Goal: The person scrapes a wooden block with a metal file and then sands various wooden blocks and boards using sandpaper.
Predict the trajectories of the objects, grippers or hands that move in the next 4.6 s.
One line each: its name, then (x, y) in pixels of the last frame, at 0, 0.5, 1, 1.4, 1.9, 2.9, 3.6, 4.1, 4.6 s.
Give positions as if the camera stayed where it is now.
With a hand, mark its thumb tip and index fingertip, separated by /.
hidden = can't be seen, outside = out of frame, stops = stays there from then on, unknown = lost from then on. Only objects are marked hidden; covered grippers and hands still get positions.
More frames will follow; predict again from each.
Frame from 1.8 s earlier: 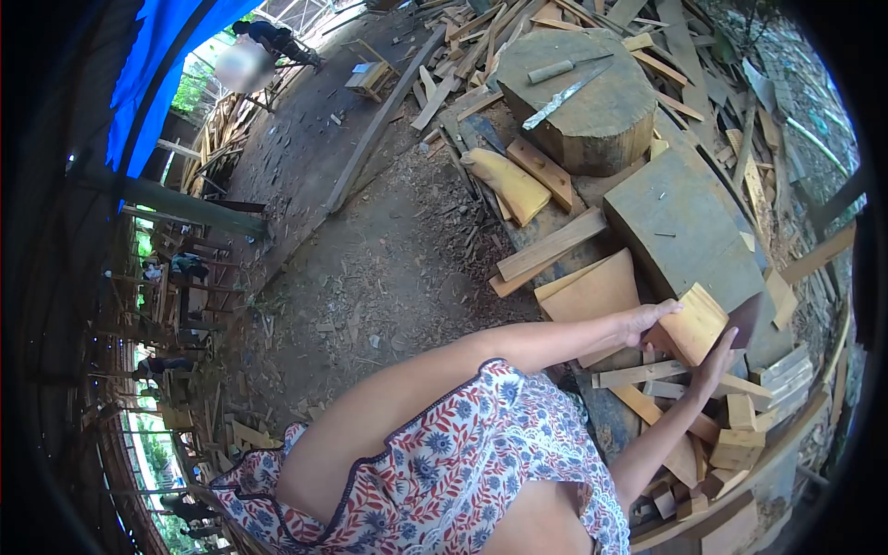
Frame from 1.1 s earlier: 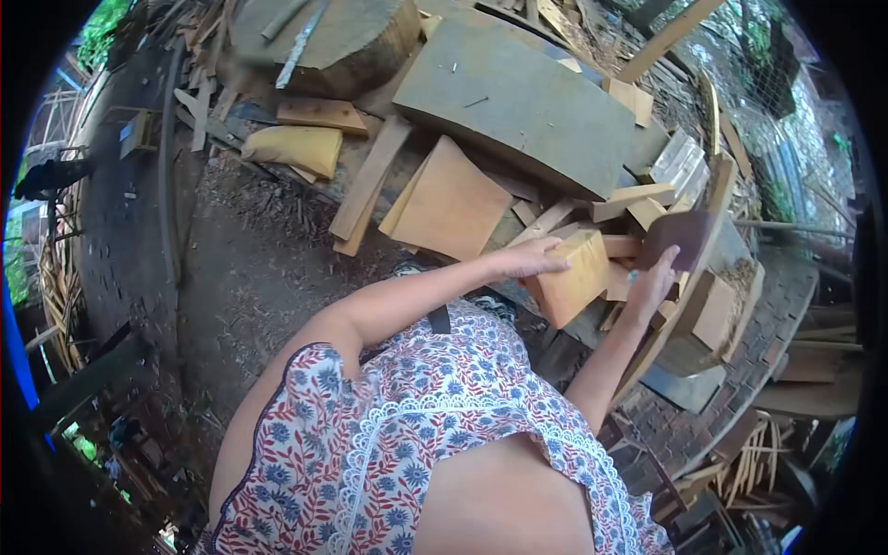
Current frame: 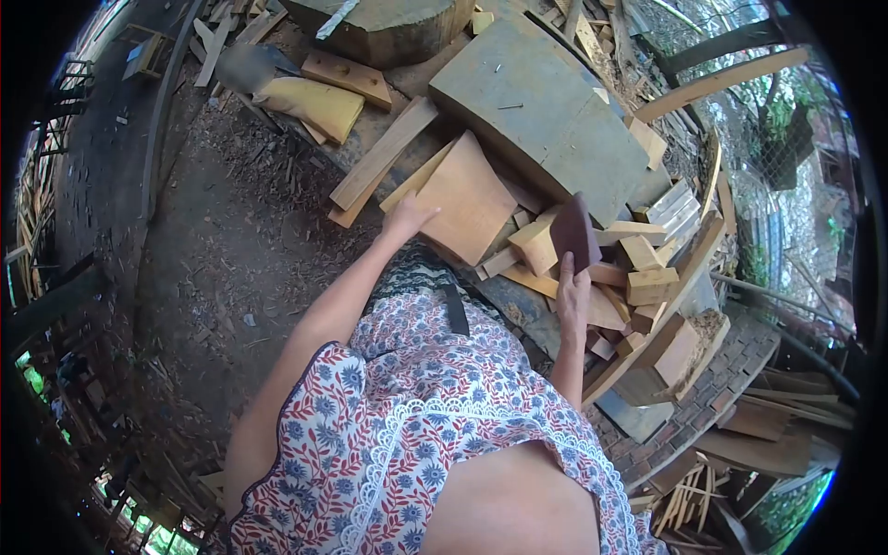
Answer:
dark red sandpaper sheet: (574, 236) (613, 249) (652, 251) (606, 249) (607, 183) (685, 237) (638, 233) (649, 253) (643, 275)
wide flared wooden board: (465, 200) (517, 233) (613, 277) (602, 260) (601, 260) (644, 264) (685, 240) (589, 216) (601, 288)
left hand: (433, 209)/(414, 198) (477, 243)/(474, 228) (570, 284)/(557, 250) (566, 244)/(565, 239) (577, 244)/(558, 218) (641, 261)/(639, 240) (650, 224)/(630, 185) (536, 201)/(535, 187) (601, 301)/(620, 271)
right hand: (573, 254)/(571, 249) (602, 260)/(600, 255) (636, 266)/(639, 239) (593, 264)/(592, 242) (589, 181)/(588, 173) (658, 269)/(661, 259) (641, 238)/(624, 241) (639, 273)/(631, 255) (666, 268)/(657, 251)

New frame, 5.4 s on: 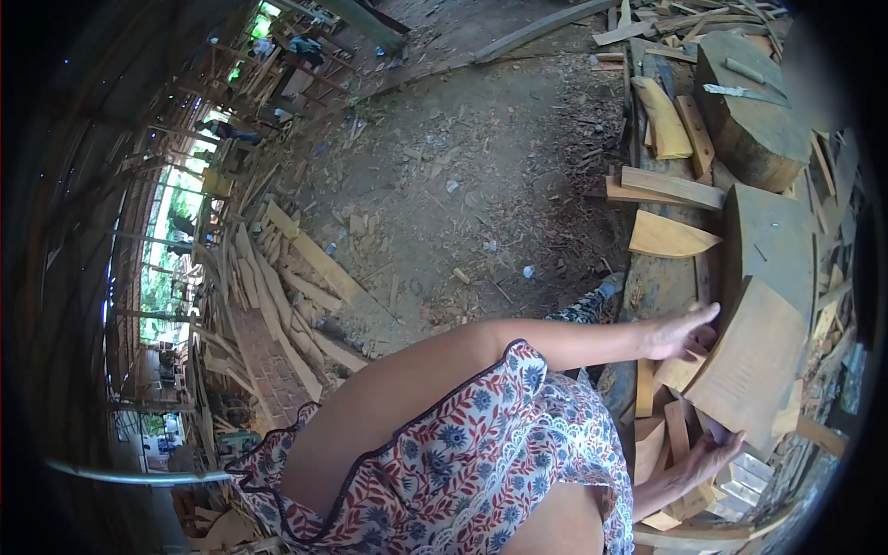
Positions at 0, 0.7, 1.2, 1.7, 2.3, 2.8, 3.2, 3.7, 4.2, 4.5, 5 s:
dark red sandpaper sheet: (717, 433) (742, 437) (741, 434) (658, 473) (649, 496) (663, 475) (668, 460) (711, 393) (746, 389) (731, 364) (722, 400)
wide flared wooden board: (749, 361) (719, 351) (707, 404) (692, 390) (694, 404) (692, 378) stops
pointed curved wooden wedge: (670, 236) (670, 236) (670, 236) (670, 236) (670, 236) (670, 236) (672, 237) (682, 247) (706, 332) (693, 339) (676, 358)
left hand: (715, 306)/(719, 317) (716, 347)/(717, 328) (704, 402)/(713, 384) (693, 380)/(700, 370) (718, 404)/(724, 387) (648, 233)/(637, 228) (646, 215)/(639, 227) (668, 240)/(656, 233) (688, 311)/(693, 294) (678, 344)/(699, 318) (677, 345)/(692, 316)
right hand: (742, 428)/(743, 413) (735, 434)/(740, 434) (735, 426)/(753, 419) (647, 478)/(665, 470) (645, 496)/(656, 503) (660, 475)/(669, 484) (662, 461)/(672, 467) (699, 398)/(718, 389) (745, 369)/(771, 348) (714, 366)/(729, 352) (716, 387)/(743, 371)

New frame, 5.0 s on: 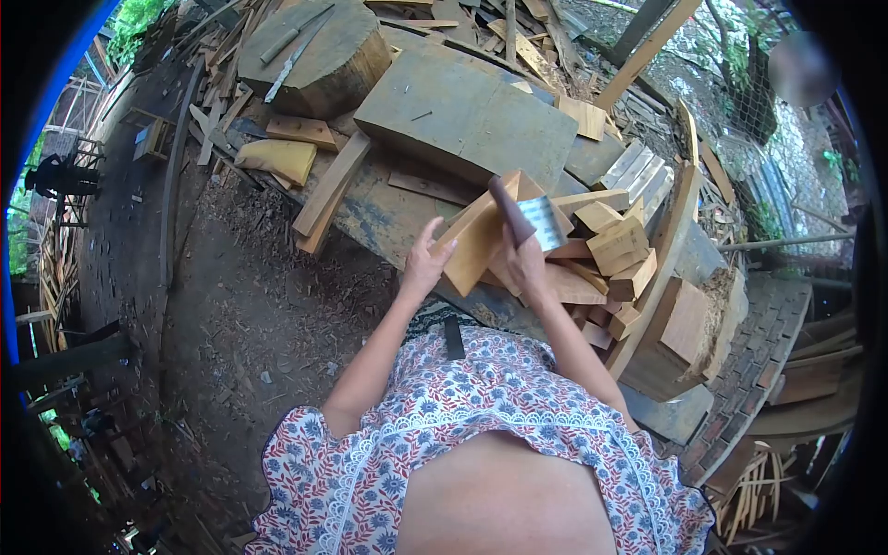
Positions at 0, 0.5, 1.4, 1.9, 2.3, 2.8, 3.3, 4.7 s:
dark red sandpaper sheet: (523, 218) (548, 202) (630, 210) (610, 221) (540, 180) (404, 146) (439, 162) (408, 168)
pointed curved wooden wedge: (472, 250) (490, 241) (538, 235) stops
long grey-brown wooden block: (332, 183) (332, 183) (332, 183) (332, 183) (333, 184) (299, 159) (334, 153) (409, 152)
left hand: (457, 248)/(437, 222) (459, 240)/(481, 243) (508, 239)/(513, 227) (448, 220)/(439, 198) (313, 228)/(289, 215) (283, 171)/(263, 153) (293, 154)/(285, 130) (361, 157)/(386, 175)
right hand: (507, 222)/(502, 187) (527, 228)/(523, 196) (626, 218)/(623, 211) (604, 230)/(613, 224) (537, 185)/(551, 185) (395, 158)/(410, 148) (422, 158)/(433, 166) (386, 193)/(376, 161)

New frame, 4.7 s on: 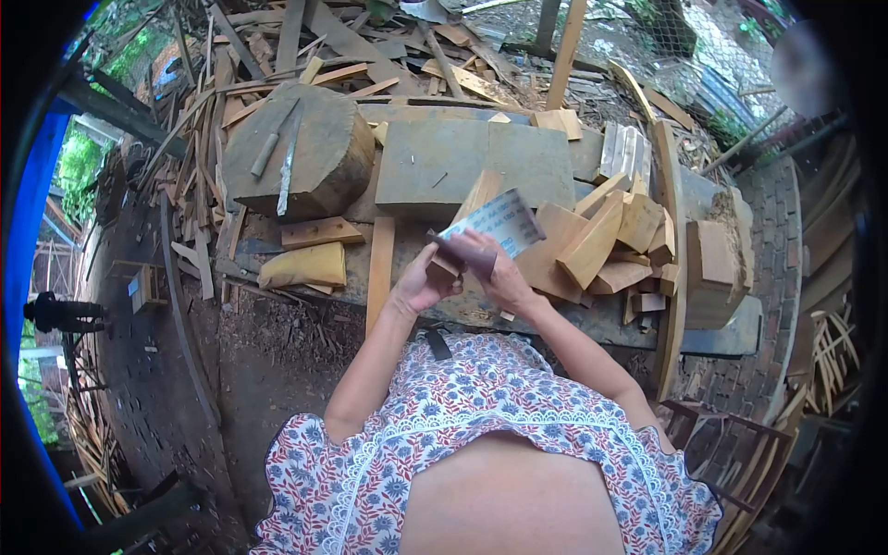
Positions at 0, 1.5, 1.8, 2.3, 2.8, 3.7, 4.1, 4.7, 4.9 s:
dark red sandpaper sheet: (487, 233) (664, 313) (631, 267) (524, 206) (536, 208) (454, 184) (426, 207) (473, 193) (441, 239)
long grey-brown wooden block: (468, 218) (583, 232) stops
long orange-brown wooden block: (380, 271) (380, 271) (380, 271) (383, 281) (316, 265) (404, 222) (392, 229) (419, 245) (412, 230)
left hand: (433, 238)/(461, 246) (565, 256)/(560, 233) (430, 284)/(412, 265) (370, 334)/(373, 333) (287, 277)/(269, 269) (393, 245)/(367, 222) (348, 238)/(341, 233) (386, 268)/(377, 257) (379, 268)/(403, 273)
right hand: (474, 262)/(458, 236) (659, 318)/(655, 322) (620, 275)/(629, 275) (517, 221)/(527, 208) (532, 222)/(541, 210) (449, 200)/(429, 167) (409, 228)/(387, 188) (462, 196)/(450, 167) (440, 279)/(414, 254)

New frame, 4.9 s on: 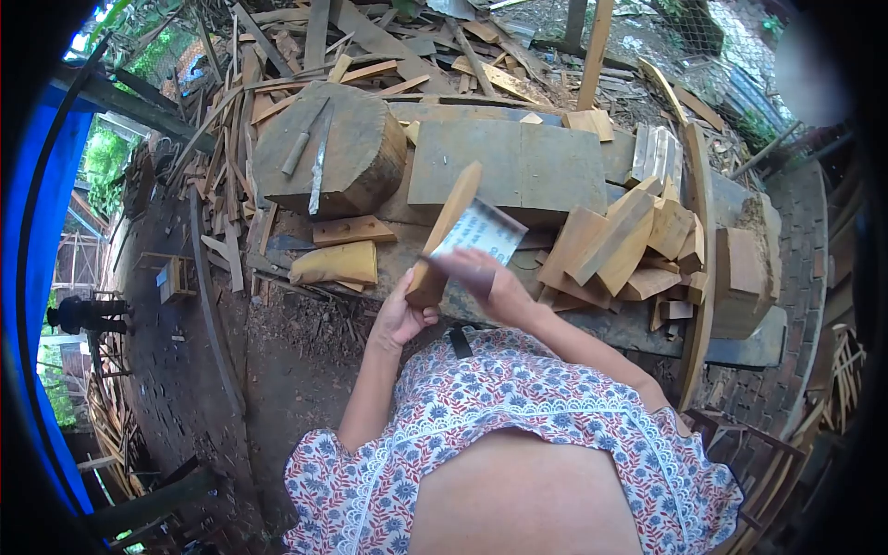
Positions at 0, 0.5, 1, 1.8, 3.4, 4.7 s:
dark red sandpaper sheet: (473, 246) (582, 169) (688, 241) (703, 231) (536, 205) (464, 364)
long orange-brown wooden block: (444, 233) (492, 238) (589, 241) (648, 232) hidden (650, 230)
left hand: (411, 271)/(434, 276) (448, 300)/(465, 311) (547, 269)/(571, 278) (616, 272)/(608, 253) (475, 405)/(482, 405) (403, 473)/(409, 471)
right hand: (471, 285)/(446, 260) (573, 181)/(570, 182) (676, 249)/(671, 258) (694, 247)/(694, 253) (546, 214)/(547, 199) (468, 373)/(484, 366)

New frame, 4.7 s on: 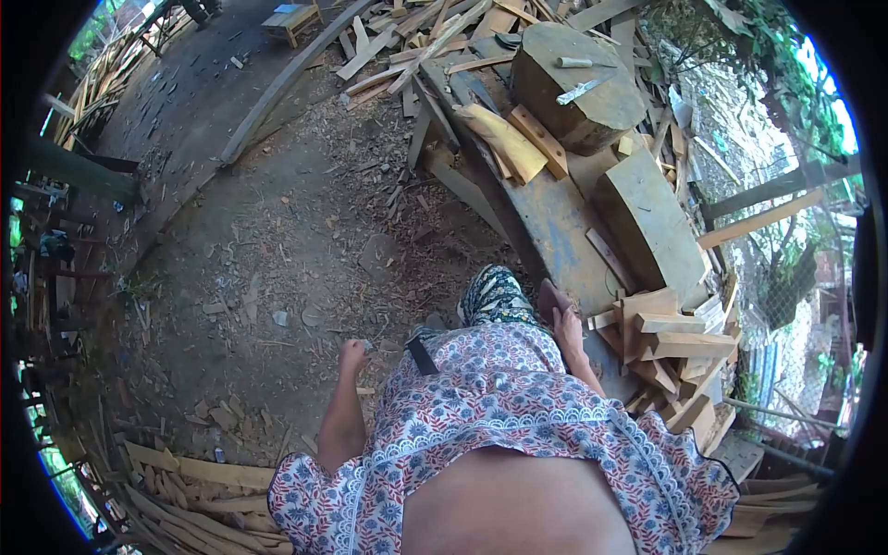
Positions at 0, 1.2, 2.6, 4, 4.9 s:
dark red sandpaper sheet: (554, 300) (576, 207) (667, 213) (685, 146) (676, 194)
yellow irregular curved wood piece: (504, 142) (504, 142) (627, 147) (629, 154) (639, 164)
left hand: (362, 342)/(365, 345) (459, 103)/(453, 113) (628, 112)/(622, 118) (652, 147)/(647, 132) (644, 149)/(650, 138)
right hand: (554, 308)/(562, 315) (578, 212)/(580, 224) (661, 208)/(651, 223) (668, 159)/(680, 136) (673, 198)/(672, 185)

